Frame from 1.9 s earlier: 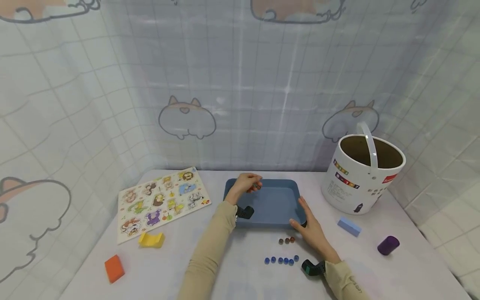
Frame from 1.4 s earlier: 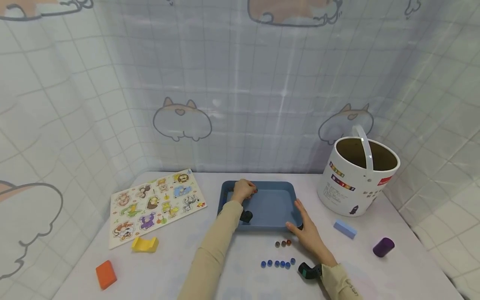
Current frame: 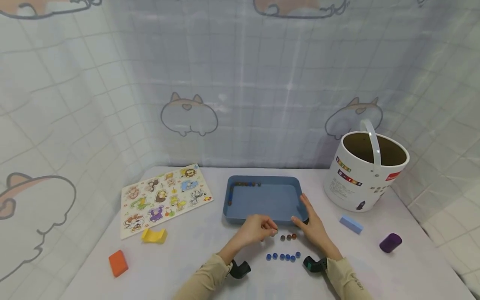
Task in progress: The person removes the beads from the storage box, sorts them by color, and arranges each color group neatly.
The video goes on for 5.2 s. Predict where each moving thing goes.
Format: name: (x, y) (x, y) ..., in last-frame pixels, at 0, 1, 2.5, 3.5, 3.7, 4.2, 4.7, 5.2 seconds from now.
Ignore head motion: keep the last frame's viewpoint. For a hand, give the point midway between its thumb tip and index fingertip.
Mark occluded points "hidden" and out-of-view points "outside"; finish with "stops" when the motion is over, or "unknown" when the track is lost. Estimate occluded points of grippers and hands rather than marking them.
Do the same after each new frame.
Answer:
brown glass bead: hidden hidden hidden (262, 222) (268, 235) (271, 237) stops
left hand: (271, 235) (272, 230) (254, 187) (258, 225) (264, 239) (267, 240) (258, 205) (248, 181)

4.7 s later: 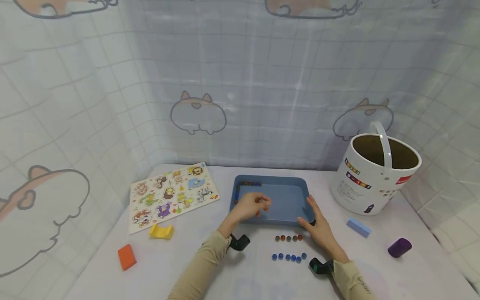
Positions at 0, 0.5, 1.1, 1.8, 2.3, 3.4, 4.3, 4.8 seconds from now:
reddish-brown glass bead: hidden hidden hidden hidden (276, 222) (271, 237) stops
left hand: (265, 204) (255, 180) (255, 184) (258, 181) (271, 224) (267, 201) (250, 183) (252, 185)

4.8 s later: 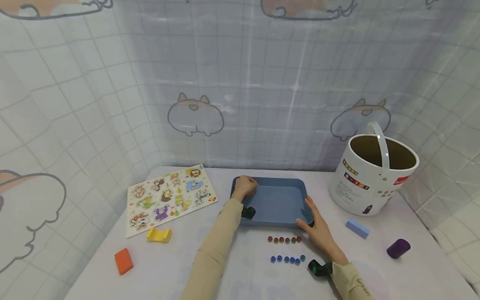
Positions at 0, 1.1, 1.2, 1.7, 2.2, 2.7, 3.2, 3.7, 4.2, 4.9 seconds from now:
blue glass bead: hidden (265, 254) (265, 260) (269, 264) (268, 262) stops
left hand: (250, 186) (258, 257) (258, 263) (261, 260) (276, 282) (264, 266) (265, 250) (248, 179) (245, 184) (248, 191)

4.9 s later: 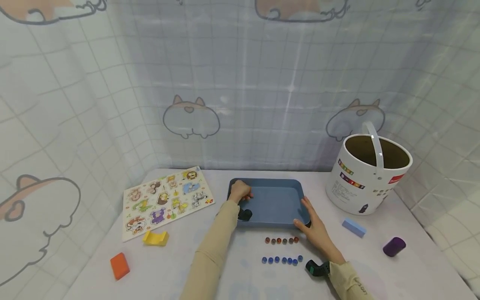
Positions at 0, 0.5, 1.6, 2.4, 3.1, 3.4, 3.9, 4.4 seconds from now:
brown glass bead: hidden (262, 202) (261, 239) stops
left hand: (245, 193) (257, 203) (257, 240) (246, 205) (246, 187) (245, 183) (242, 183) (250, 189)

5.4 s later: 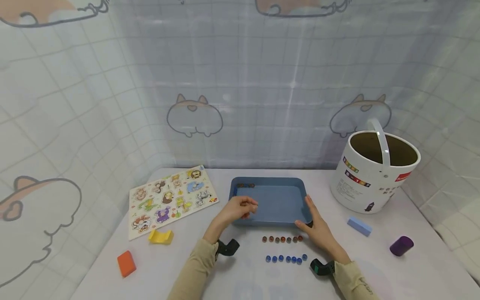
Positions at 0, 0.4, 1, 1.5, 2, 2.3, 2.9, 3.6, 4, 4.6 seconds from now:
brown glass bead: (255, 207) (258, 239) stops
reddish-brown glass bead: hidden hidden hidden hidden hidden hidden (251, 189) (254, 239) stops
left hand: (251, 208) (253, 245) (255, 228) (248, 181) (247, 186) (246, 192) (245, 191) (249, 242) (249, 235) (240, 183)

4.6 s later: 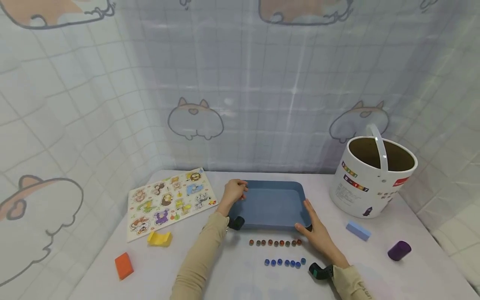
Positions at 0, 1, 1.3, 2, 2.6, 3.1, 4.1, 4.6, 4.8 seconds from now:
left hand: (240, 186) (238, 191) (235, 190) (254, 187) (264, 193) (257, 194) (240, 244) (244, 242) (243, 235)

